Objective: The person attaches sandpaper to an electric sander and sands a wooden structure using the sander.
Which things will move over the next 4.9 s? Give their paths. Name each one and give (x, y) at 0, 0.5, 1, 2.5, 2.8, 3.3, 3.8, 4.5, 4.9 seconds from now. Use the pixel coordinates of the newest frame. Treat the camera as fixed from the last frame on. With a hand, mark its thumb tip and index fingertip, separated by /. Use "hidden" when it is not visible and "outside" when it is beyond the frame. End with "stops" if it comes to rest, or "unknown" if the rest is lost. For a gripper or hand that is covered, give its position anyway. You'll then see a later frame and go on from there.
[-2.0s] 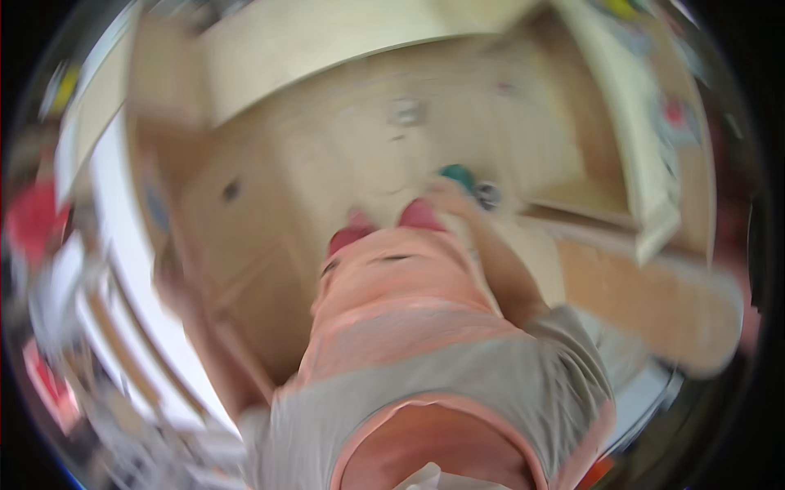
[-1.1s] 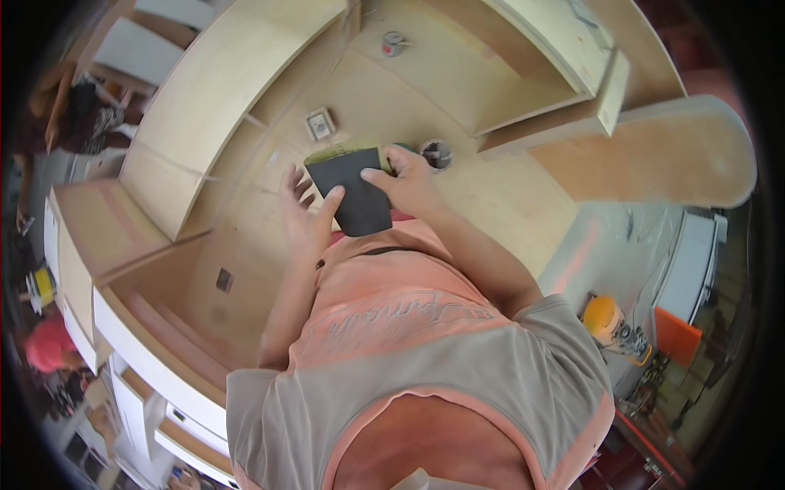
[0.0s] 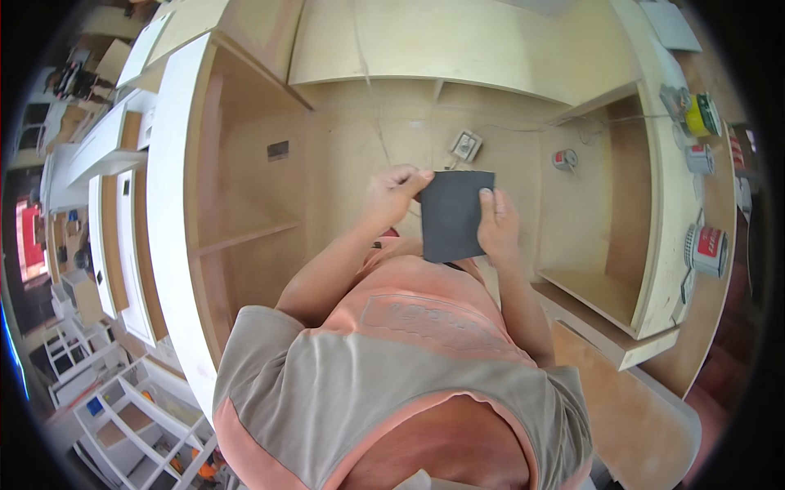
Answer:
black sandpaper sheet with olive backing: (456, 214) (432, 189) (454, 189) (614, 167) (522, 176) (527, 167) (670, 154) (688, 212) (673, 226)
worn whitish-gray sandpaper piece: hidden hidden hidden (706, 185) (696, 201) (697, 205) (675, 237) (671, 257) (668, 268)
left hand: (431, 172)/(429, 186) (399, 164)/(397, 172) (425, 168)/(418, 174) (598, 157)/(589, 156) (509, 161)/(499, 158) (540, 173)/(529, 168) (665, 157)/(666, 159) (686, 208)/(686, 214) (664, 234)/(668, 227)
right hand: (486, 188)/(484, 197) (459, 170)/(459, 176) (484, 179)/(483, 184) (679, 200)/(676, 205) (688, 196)/(695, 215) (688, 217)/(690, 221) (663, 239)/(664, 235) (663, 257)/(665, 256) (667, 270)/(667, 267)

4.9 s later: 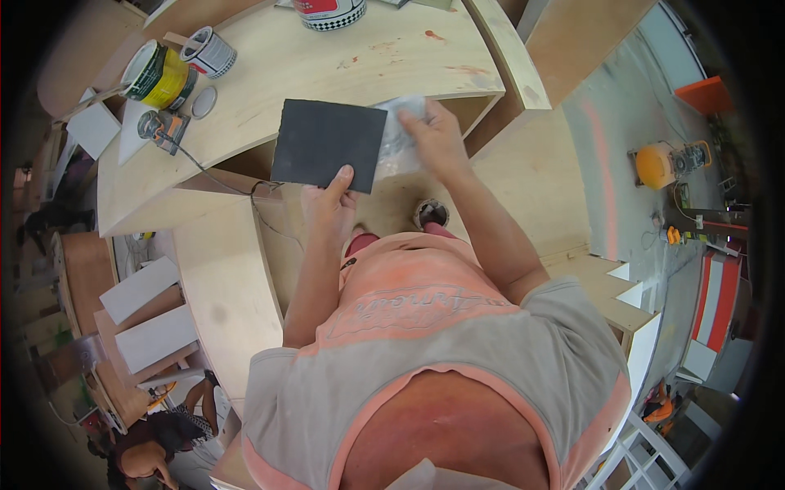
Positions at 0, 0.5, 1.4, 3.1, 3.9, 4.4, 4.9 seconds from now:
black sandpaper sheet with olive backing: (329, 145) (340, 151) (257, 215) (274, 191) (235, 199) (258, 105) (285, 70)
worn whitish-gray sandpaper piece: (399, 137) (406, 129) (342, 211) (331, 157) (333, 61) (333, 61) hidden
gray and orange electric sander: (163, 129) (163, 129) (163, 129) (163, 129) (163, 129) (163, 129) (175, 118)
left hand: (350, 167)/(335, 147) (369, 182)/(366, 166) (267, 250)/(250, 228) (292, 212)/(286, 199) (243, 212)/(249, 203) (234, 193)/(238, 183) (183, 102)/(154, 115)
right hand: (399, 112)/(393, 105) (400, 104)/(391, 98) (329, 184)/(322, 186) (310, 148)/(320, 153) (275, 132)/(285, 115) (279, 96)/(282, 87) (305, 73)/(308, 69)

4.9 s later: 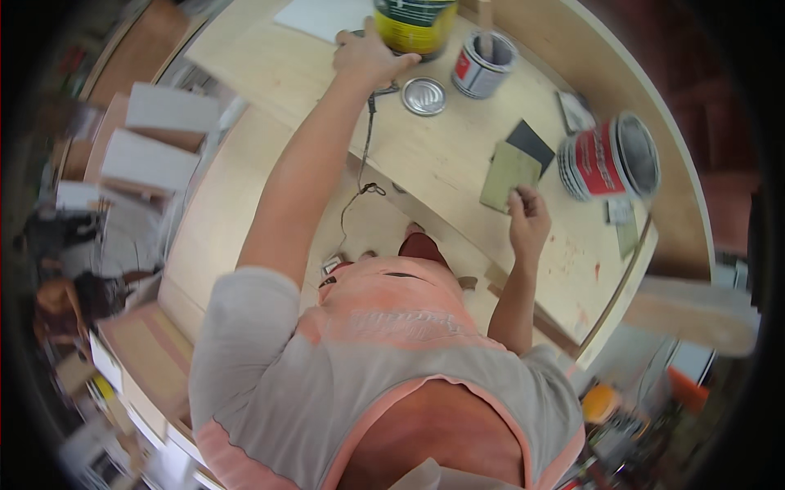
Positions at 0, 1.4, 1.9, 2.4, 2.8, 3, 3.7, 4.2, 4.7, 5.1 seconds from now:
gray and orange electric sander: (372, 64) (474, 134) (482, 127) (479, 127) (477, 128) (466, 127) (442, 142) (453, 153) (438, 176) (437, 175)
used olive sandpaper with creased edges: hidden (477, 107) (485, 102) (482, 101) (481, 103) (467, 101) (422, 118) (413, 132) (438, 147) (437, 145)
left hand: (397, 61)/(354, 30) (474, 146)/(453, 118) (483, 137)/(453, 118) (483, 132)/(453, 121) (484, 131)/(453, 128) (467, 133)/(452, 140) (442, 204)/(452, 185) (463, 194)/(461, 203) (430, 186)/(417, 177) (432, 179)/(414, 152)
right hand: (514, 193)/(517, 187) (486, 147)/(506, 132) (499, 128)/(503, 123) (499, 126)/(507, 127) (493, 127)/(511, 136) (476, 130)/(498, 140) (483, 130)/(480, 120) (473, 160)/(502, 130) (453, 188)/(479, 178) (458, 184)/(473, 173)

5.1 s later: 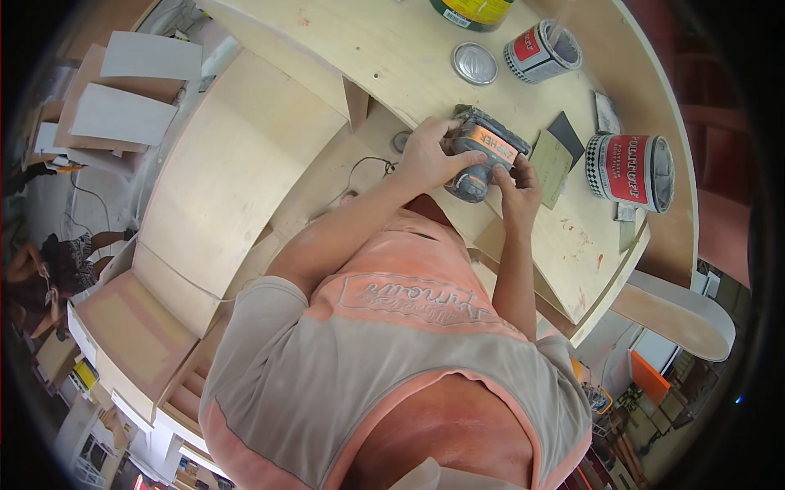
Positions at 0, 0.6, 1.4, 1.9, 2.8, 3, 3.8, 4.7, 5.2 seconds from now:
black sandpaper sheet with olive backing: (548, 168) (548, 168) (548, 168) (548, 168) (537, 163) (537, 167) (578, 148) (562, 160) (539, 132)
gray and orange electric sander: (483, 153) (484, 152) (497, 146) (498, 157) (511, 180) stops
used olive sandpaper with creased edges: (495, 124) (492, 122) (482, 108) (567, 133) stops
left hand: (481, 157)/(459, 123) (465, 149)/(446, 121) (477, 167)/(439, 109) (481, 184)/(448, 115) (470, 167)/(462, 116) (477, 164)/(474, 120) (540, 143)/(538, 133) (510, 147)/(505, 140) (482, 136)/(477, 130)
right hand: (499, 165)/(511, 155) (484, 165)/(500, 165) (487, 115)/(487, 108) (547, 145)/(583, 137) (521, 181)/(569, 161) (538, 182)/(574, 167) (553, 179)/(558, 181) (548, 196)/(560, 185) (538, 178)/(543, 177)

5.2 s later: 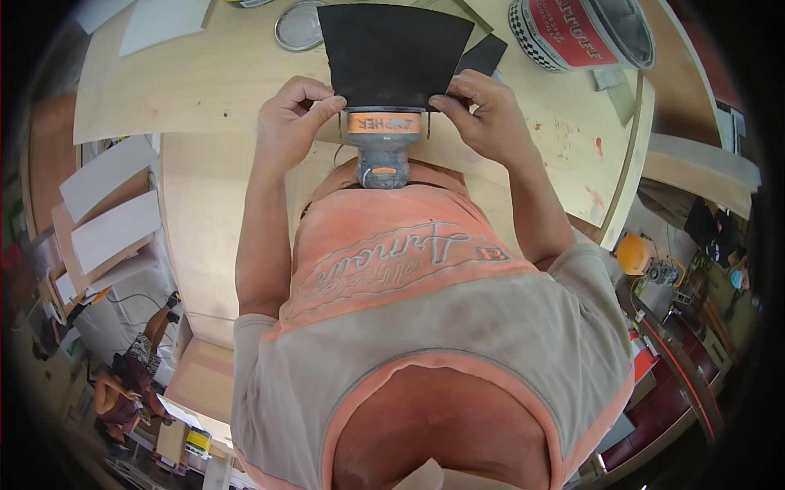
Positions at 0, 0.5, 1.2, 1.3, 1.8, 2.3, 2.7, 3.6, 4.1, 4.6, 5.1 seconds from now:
black sandpaper sheet with olive backing: (392, 56) (392, 53) (379, 51) (383, 50) (386, 51) (386, 46) (301, 64) (382, 117) (391, 104) (416, 101) (427, 109)
gray and orange electric sander: (384, 138) (386, 136) (380, 138) (382, 135) (383, 138) (384, 130) (353, 131) (414, 150) stops
left hand: (340, 102)/(332, 99) (336, 106)/(327, 102) (324, 106)/(320, 109) (330, 108)/(326, 104) (338, 128)/(335, 90) (338, 114)/(332, 96) (381, 169)/(337, 123) (415, 199)/(437, 165) (396, 156)/(369, 123) (386, 126)/(391, 89) (397, 112)/(403, 92)
right hand: (436, 104)/(445, 97) (431, 101)/(438, 89) (420, 99)/(419, 83) (420, 108)/(420, 86) (423, 132)/(424, 91) (431, 112)/(427, 88) (401, 105)/(402, 91) (454, 147)/(441, 96) (424, 117)/(422, 91) (447, 106)/(433, 95) (437, 119)/(432, 95)

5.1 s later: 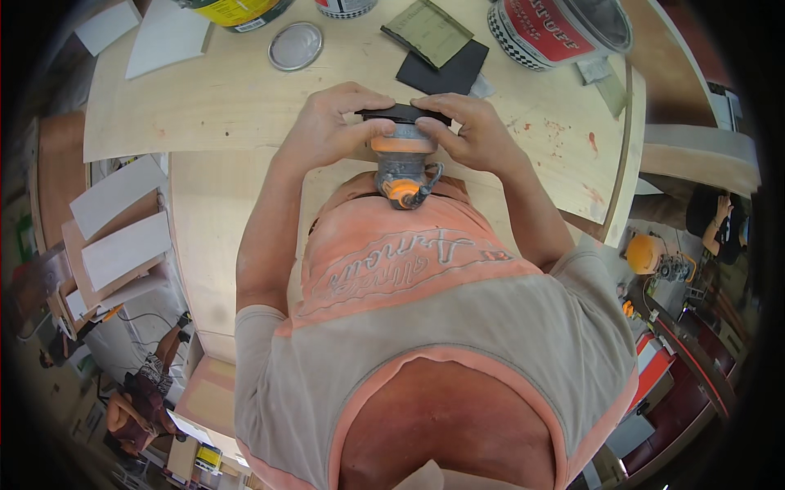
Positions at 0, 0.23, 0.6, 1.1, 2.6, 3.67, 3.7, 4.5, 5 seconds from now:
black sandpaper sheet with olive backing: (402, 113) (404, 111) (405, 107) (405, 108) (391, 104) (393, 104) (392, 104) (378, 104) (391, 107)
gray and orange electric sander: (402, 156) (402, 154) (404, 151) (403, 152) (400, 147) (400, 147) (400, 147) (386, 144) (397, 146)
left hand: (383, 122)/(388, 103) (385, 122)/(389, 104) (392, 115)/(392, 99) (387, 110)/(391, 98) (366, 108)/(378, 95) (354, 110)/(350, 101) (354, 111)/(349, 101) (380, 138)/(379, 86) (381, 143)/(390, 94)
right hand: (423, 127)/(417, 104) (421, 124)/(419, 105) (419, 119)/(417, 101) (411, 115)/(409, 104) (399, 112)/(400, 102) (403, 111)/(401, 98) (401, 111)/(399, 98) (379, 113)/(386, 102) (407, 113)/(410, 108)

